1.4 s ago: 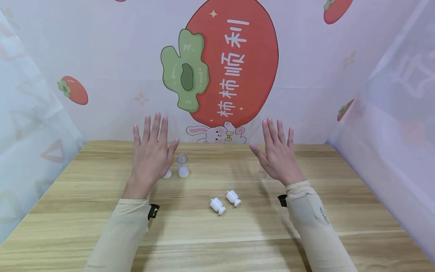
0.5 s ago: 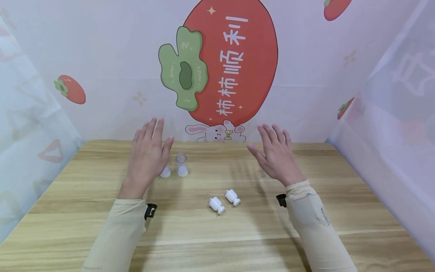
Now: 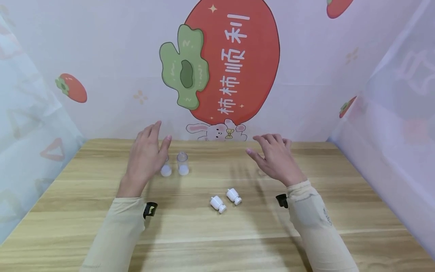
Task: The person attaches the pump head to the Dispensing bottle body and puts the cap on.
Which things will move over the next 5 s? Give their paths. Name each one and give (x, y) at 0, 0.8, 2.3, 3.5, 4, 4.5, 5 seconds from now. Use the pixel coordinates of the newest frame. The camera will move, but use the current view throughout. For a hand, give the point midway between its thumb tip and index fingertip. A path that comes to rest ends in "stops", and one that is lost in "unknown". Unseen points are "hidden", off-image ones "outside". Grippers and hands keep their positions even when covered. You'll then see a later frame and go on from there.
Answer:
clear dispensing bottle body: (167, 165) (167, 165) (165, 163) (162, 154) (160, 148) (162, 145) (167, 141)
left hand: (160, 130) (158, 134) (164, 161) (162, 150) (162, 145) (163, 146) (169, 141)
right hand: (247, 146) (243, 156) (230, 177) (227, 189) (227, 195) (228, 199) (228, 200)

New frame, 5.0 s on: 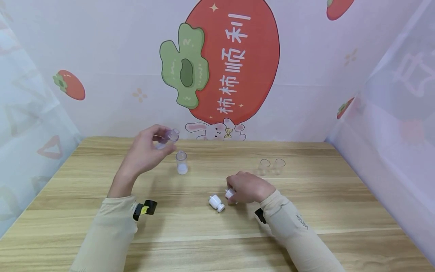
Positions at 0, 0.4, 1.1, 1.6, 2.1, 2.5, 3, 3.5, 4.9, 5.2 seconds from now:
clear dispensing bottle body: (167, 140) (173, 140) (181, 144) (187, 147) (192, 152) (197, 157) (200, 159) (203, 161) (207, 165) (208, 165)
white pump head: (230, 194) (230, 194) (232, 186) (233, 174) (234, 165) (234, 162) (235, 159) (236, 157) (232, 156) (230, 157)
left hand: (169, 140) (175, 141) (184, 145) (191, 149) (196, 155) (201, 161) (203, 164) (205, 165) (209, 168) (210, 169)
right hand: (227, 200) (227, 200) (227, 190) (228, 177) (227, 168) (226, 165) (227, 161) (229, 159) (226, 159) (224, 161)

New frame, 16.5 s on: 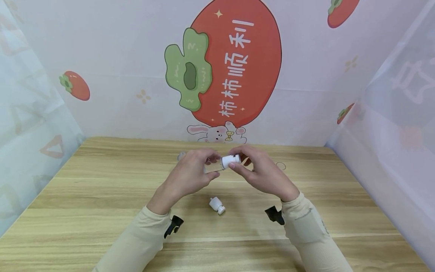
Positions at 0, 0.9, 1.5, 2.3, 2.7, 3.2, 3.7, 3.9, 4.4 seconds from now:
right hand: (226, 163) (226, 166) (226, 165) (228, 164) (238, 161) (251, 157) (257, 163) (257, 165) (258, 167)

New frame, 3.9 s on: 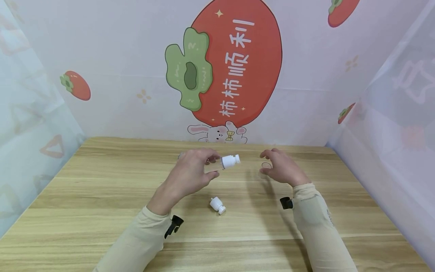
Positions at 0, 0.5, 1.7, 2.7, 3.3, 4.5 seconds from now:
transparent bottle cap: (265, 170) (265, 170) (263, 169) (263, 167) (262, 161) (255, 154)
right hand: (258, 165) (258, 167) (258, 168) (260, 164) (261, 159) (254, 156)

